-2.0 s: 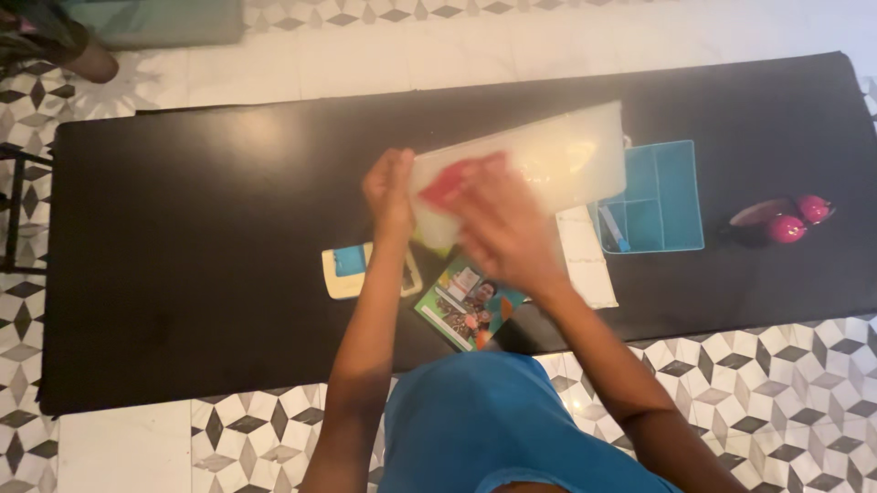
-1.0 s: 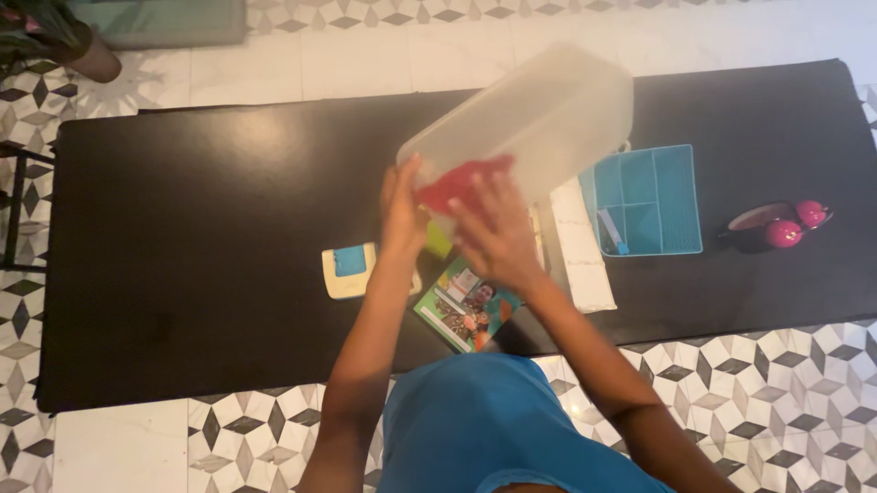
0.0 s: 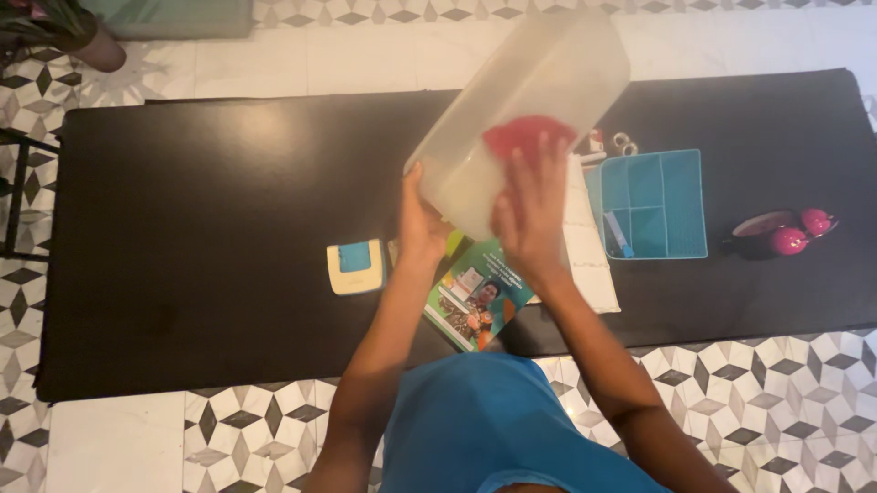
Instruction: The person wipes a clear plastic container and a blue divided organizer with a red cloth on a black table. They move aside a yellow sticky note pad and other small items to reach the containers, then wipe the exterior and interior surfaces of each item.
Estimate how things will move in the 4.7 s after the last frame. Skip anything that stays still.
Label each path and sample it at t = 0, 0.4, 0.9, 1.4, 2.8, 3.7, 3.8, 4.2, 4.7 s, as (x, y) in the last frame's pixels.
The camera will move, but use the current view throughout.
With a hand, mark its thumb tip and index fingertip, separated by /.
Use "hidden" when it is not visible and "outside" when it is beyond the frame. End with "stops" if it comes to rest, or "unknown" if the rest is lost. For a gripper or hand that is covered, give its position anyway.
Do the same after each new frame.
clear plastic container: (521, 118) (515, 112) (522, 121) (505, 135) (512, 127) (513, 129) (504, 123) (502, 115) (536, 120)
red cloth: (526, 140) (532, 147) (462, 157) (452, 175) (463, 155) (497, 154) (513, 164) (550, 145) (619, 93)
left hand: (415, 172)/(438, 162) (407, 174)/(439, 161) (405, 173)/(426, 163) (383, 164)/(416, 154) (399, 175)/(428, 166) (420, 201)/(442, 182) (416, 200)/(437, 183) (434, 213)/(465, 183) (480, 210)/(519, 178)
right hand: (496, 205)/(504, 161) (502, 209)/(515, 167) (466, 215)/(461, 172) (465, 220)/(456, 176) (464, 218)/(457, 173) (491, 214)/(496, 170) (493, 225)/(501, 180) (549, 201)/(563, 148) (616, 143)/(622, 79)

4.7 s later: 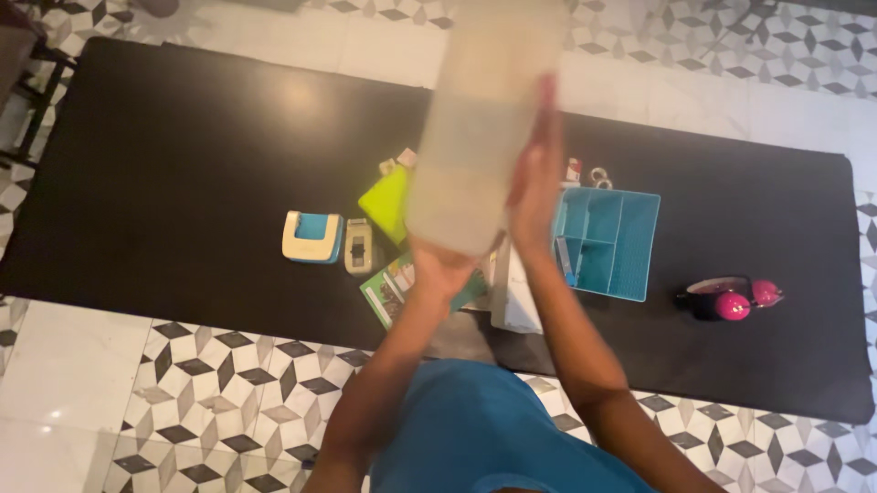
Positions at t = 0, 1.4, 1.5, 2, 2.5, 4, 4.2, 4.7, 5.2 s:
clear plastic container: (482, 123) (434, 156) (431, 143) (415, 156) (401, 118) (413, 135) (409, 148) (413, 184) (424, 191)
red cloth: (544, 107) (398, 107) (330, 166) (456, 108) (386, 216) (375, 179) (357, 186) (463, 164) (414, 196)
left hand: (416, 198)/(458, 176) (344, 199)/(359, 190) (330, 194)/(354, 185) (326, 190)/(348, 182) (340, 183)/(336, 170) (341, 220)/(291, 137) (341, 182)/(319, 132) (329, 190)/(325, 149) (348, 176)/(342, 141)
right hand: (531, 154)/(554, 96) (391, 156)/(381, 112) (341, 210)/(328, 178) (421, 145)/(448, 105) (404, 194)/(382, 186) (383, 203)/(366, 179) (363, 207)/(346, 178) (449, 176)/(450, 163) (411, 213)/(412, 208)

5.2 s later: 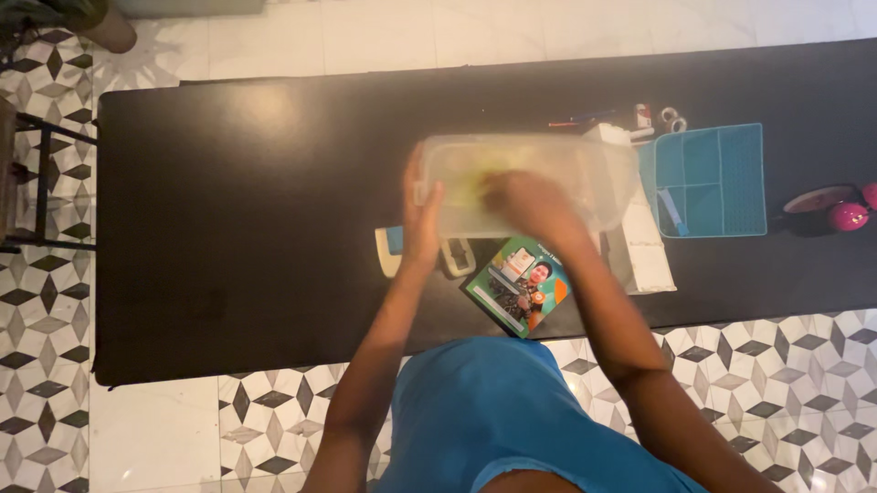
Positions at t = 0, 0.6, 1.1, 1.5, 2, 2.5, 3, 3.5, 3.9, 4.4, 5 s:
clear plastic container: (526, 183) (534, 188) (542, 188) (546, 184) (520, 168) (526, 174) (540, 183) (524, 164) (546, 179) (543, 182) (527, 177)
red cloth: (493, 186) (520, 187) (459, 160) (460, 160) (506, 170) (492, 191) (446, 188) (586, 133) (458, 178) (457, 175) (474, 198)
left hand: (440, 185)/(418, 147) (434, 189)/(423, 151) (441, 184)/(429, 145) (445, 181)/(434, 144) (424, 177)/(408, 135) (422, 186)/(409, 146) (438, 185)/(427, 150) (426, 185)/(405, 148) (438, 180)/(428, 146) stops
right hand: (496, 205)/(492, 198) (527, 200)/(506, 184) (465, 192)/(454, 165) (463, 197)/(458, 182) (504, 193)/(495, 168) (499, 198)/(492, 195) (447, 221)/(435, 208) (546, 154)/(571, 125) (463, 199)/(455, 176) (458, 212)/(469, 195) (465, 206)/(470, 205)

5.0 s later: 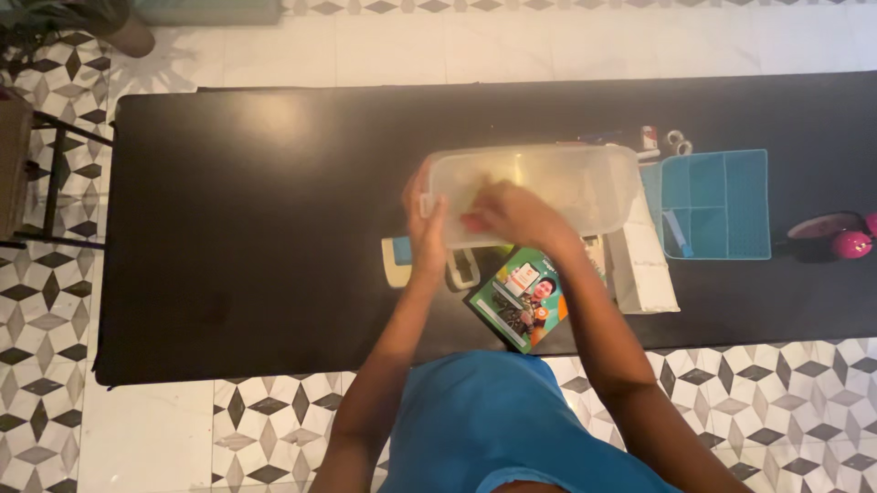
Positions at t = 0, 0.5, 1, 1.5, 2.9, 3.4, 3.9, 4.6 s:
clear plastic container: (532, 193) (519, 191) (512, 178) (523, 192) (548, 189) (543, 195) (551, 205) (520, 177)
red cloth: (480, 212) (535, 165) (525, 159) (474, 176) (451, 169) (484, 177) (470, 193) (594, 143)
left hand: (443, 197)/(426, 163) (426, 198)/(410, 164) (415, 187)/(402, 157) (426, 190)/(415, 159) (442, 189)/(436, 158) (437, 196)/(433, 167) (459, 200)/(448, 170) (413, 196)/(403, 165)
right hand: (470, 220)/(475, 219) (516, 170)/(521, 161) (500, 191)/(513, 159) (486, 212)/(471, 178) (439, 198)/(435, 166) (504, 180)/(496, 165) (473, 212)/(464, 197) (570, 180)/(613, 141)

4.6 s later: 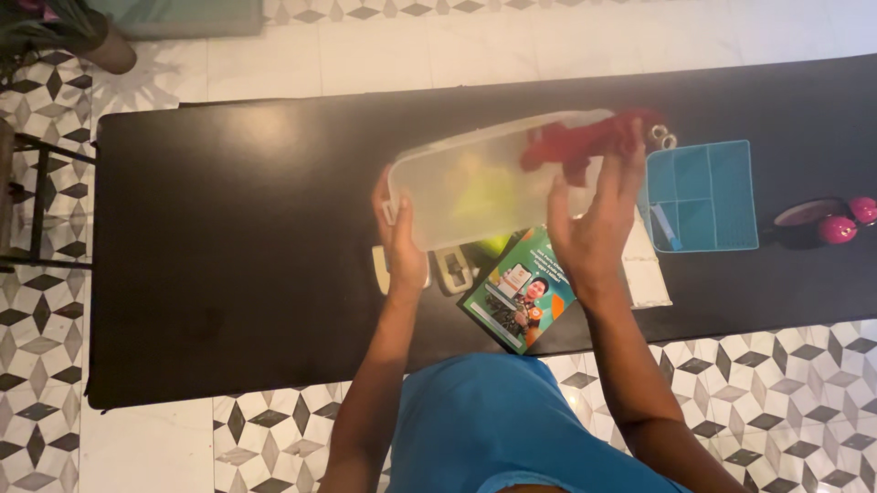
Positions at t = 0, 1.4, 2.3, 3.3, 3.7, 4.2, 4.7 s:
clear plastic container: (510, 178) (514, 207) (515, 198) (432, 209) (420, 195) (392, 133) (370, 107)
red cloth: (582, 142) (498, 235) (542, 188) (568, 238) (580, 233) stops
left hand: (403, 202)/(391, 170) (422, 212)/(404, 179) (410, 223)/(391, 200) (346, 253)/(330, 234) (341, 227)/(333, 207) (329, 176)/(337, 167) (323, 149)/(315, 138)
right hand: (559, 181)/(601, 139) (511, 244)/(489, 233) (564, 201)/(536, 184) (551, 230)/(547, 209) (513, 202)/(515, 182) (493, 156)/(501, 140) (453, 127)/(461, 116)

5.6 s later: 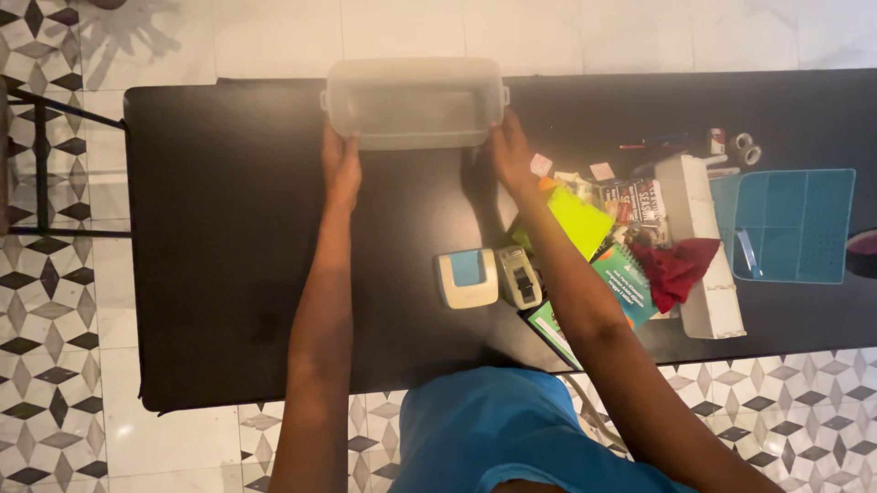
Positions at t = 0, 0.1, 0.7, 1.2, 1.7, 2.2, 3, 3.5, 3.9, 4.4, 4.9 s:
clear plastic container: (414, 103) (413, 102) (415, 99) (432, 124) stops
small blue and white stapler: (748, 253) (748, 253) (748, 253) (748, 253) (748, 253) (748, 253) (748, 279) (775, 274) (687, 249) (649, 248) (685, 253)
left hand: (356, 132)/(335, 107) (354, 130)/(335, 105) (358, 128)/(326, 113) (464, 229)/(445, 193) (582, 256)/(582, 214) (735, 294)/(755, 259) (721, 327)/(742, 291) (684, 315)/(698, 279) (654, 316)/(655, 282) (644, 317)/(638, 298) (683, 298)/(689, 267)
right hand: (495, 122)/(503, 104) (492, 121)/(503, 103) (496, 123)/(502, 109) (506, 218)/(506, 192) (611, 256)/(620, 224) (736, 298)/(759, 270) (763, 306)/(771, 297) (781, 294)/(784, 285) (701, 264)/(700, 256) (663, 248)/(657, 244) (740, 286)/(748, 275)

